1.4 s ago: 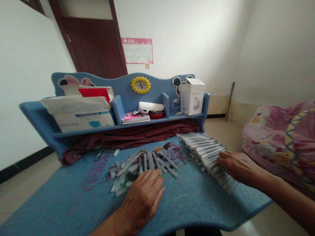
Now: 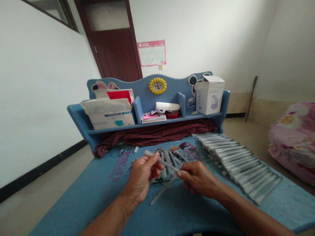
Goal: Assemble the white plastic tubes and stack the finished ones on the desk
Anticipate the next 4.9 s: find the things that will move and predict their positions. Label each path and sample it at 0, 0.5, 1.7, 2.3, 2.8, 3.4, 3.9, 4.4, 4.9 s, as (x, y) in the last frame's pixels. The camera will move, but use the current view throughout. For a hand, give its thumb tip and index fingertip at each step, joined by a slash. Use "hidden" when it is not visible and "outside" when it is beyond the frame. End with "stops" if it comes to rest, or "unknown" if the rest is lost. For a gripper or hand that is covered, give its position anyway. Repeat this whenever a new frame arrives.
white plastic tube: (162, 162) (159, 159) (157, 158) (156, 158) (156, 158) (156, 158) (155, 157) (137, 149) (151, 156)
left hand: (161, 154)/(160, 161) (162, 157)/(160, 164) (160, 155)/(159, 162) (160, 155)/(158, 161) (160, 155)/(158, 162) (160, 155)/(158, 161) (156, 153)/(155, 159) (139, 145)/(138, 150) (153, 152)/(153, 158)
right hand: (177, 174)/(183, 184) (175, 177)/(182, 188) (175, 172)/(176, 179) (174, 170)/(174, 172) (174, 172)/(175, 173) (175, 173)/(178, 175) (177, 169)/(176, 163) (183, 167)/(184, 175) (178, 169)/(178, 167)

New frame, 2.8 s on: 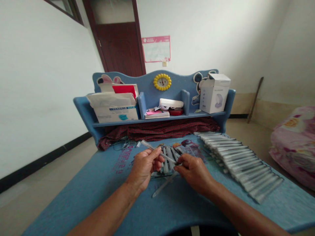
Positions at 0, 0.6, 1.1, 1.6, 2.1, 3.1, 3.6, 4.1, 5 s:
white plastic tube: (159, 152) (159, 152) (158, 152) (140, 143) (154, 150) (165, 168) (170, 175) (187, 170) hidden
left hand: (163, 149)/(160, 156) (162, 150)/(160, 155) (159, 148)/(158, 153) (143, 139)/(141, 144) (156, 147)/(156, 152) (170, 165)/(164, 172) (172, 158)/(165, 174) (133, 188)/(134, 191) (167, 149)/(165, 148)
right hand: (176, 167)/(177, 167) (176, 168)/(179, 170) (179, 164)/(178, 159) (185, 162)/(185, 170) (180, 164)/(180, 163) (176, 176)/(180, 183) (182, 186)/(191, 196) (197, 182)/(204, 189) (213, 173)/(209, 174)

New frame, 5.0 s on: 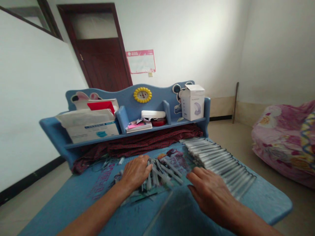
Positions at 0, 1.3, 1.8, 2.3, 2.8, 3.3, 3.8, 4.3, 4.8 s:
bundle of white tubes with black tips: (218, 163) (218, 163) (218, 163) (218, 163) (216, 161) (211, 157) (211, 160) (210, 161) (210, 162)
white plastic tube: (162, 208) (158, 224) (147, 217) (138, 210) (138, 210) hidden hidden hidden hidden
left hand: (150, 165)/(148, 164) (173, 195)/(178, 191) (163, 192)/(167, 185) (170, 178)/(174, 172) (196, 141)/(190, 142) (205, 135)/(194, 138) (207, 135)/(195, 138) (207, 136)/(196, 139) (209, 136)/(197, 140)
right hand: (194, 185)/(190, 188) outside outside/(140, 232) (191, 211)/(183, 203) (254, 185)/(230, 175) (243, 171)/(214, 160) (244, 174)/(209, 155) (241, 173)/(207, 154) (240, 174)/(208, 155)

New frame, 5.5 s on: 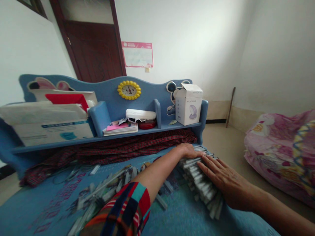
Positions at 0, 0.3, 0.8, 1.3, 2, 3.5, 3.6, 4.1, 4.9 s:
bundle of white tubes with black tips: (201, 178) (198, 177) (194, 177) (192, 177) (191, 177) (188, 180) (186, 180) (92, 218) outside
left hand: (207, 155)/(194, 151) (205, 154)/(193, 152) (203, 153)/(196, 158) (199, 151)/(201, 160) (198, 152)/(201, 161) (194, 152)/(201, 160) (192, 151)/(200, 159) (128, 156)/(133, 171) (24, 225)/outside
right hand: (225, 188)/(199, 166) (219, 183)/(195, 165) (210, 177)/(192, 165) (205, 175)/(190, 170) (204, 177)/(191, 172) (200, 178)/(188, 176) (199, 179)/(187, 176) (121, 204)/(87, 206) outside

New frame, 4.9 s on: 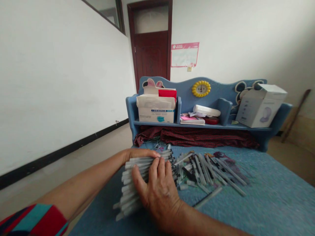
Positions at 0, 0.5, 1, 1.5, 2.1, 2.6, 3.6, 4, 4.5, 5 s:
bundle of white tubes with black tips: (140, 180) (142, 169) (147, 174) (147, 176) (151, 178) (152, 183) (156, 187) (157, 181) (162, 176) (162, 176)
left hand: (159, 156)/(160, 166) (161, 154)/(156, 156) (161, 153)/(161, 152) (161, 152)/(160, 149) (153, 162)/(153, 154) (139, 216)/(142, 204) (164, 229)/(164, 213) (164, 225)/(163, 208) (211, 191)/(209, 174) (208, 173)/(208, 176)
right hand: (143, 182)/(135, 166) (146, 191)/(145, 155) (122, 219)/(135, 168) (117, 225)/(131, 171) (133, 235)/(131, 197) (160, 226)/(160, 219) outside/(186, 234) (222, 199)/(217, 204) (220, 182)/(219, 188) (231, 159)/(235, 174)

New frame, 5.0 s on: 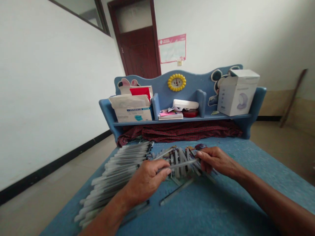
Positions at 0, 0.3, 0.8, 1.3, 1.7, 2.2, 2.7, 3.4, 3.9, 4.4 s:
white plastic tube: (180, 165) (178, 165) (177, 161) (173, 161) (173, 162) (172, 163) (172, 166) (171, 165) (173, 169) (173, 175)
left hand: (169, 171)/(172, 174) (167, 170)/(169, 175) (164, 167)/(164, 173) (161, 167)/(161, 173) (160, 167)/(160, 173) (161, 169)/(161, 175) (160, 167)/(157, 177) (160, 167)/(153, 178) (162, 172)/(158, 182) (162, 178)/(158, 188)
right hand: (197, 153)/(202, 168) (195, 155)/(204, 170) (195, 152)/(198, 165) (192, 153)/(193, 165) (188, 155)/(192, 164) (189, 157)/(193, 165) (191, 167)/(190, 163) (196, 161)/(197, 162) (188, 163)/(194, 176) (187, 173)/(194, 182)

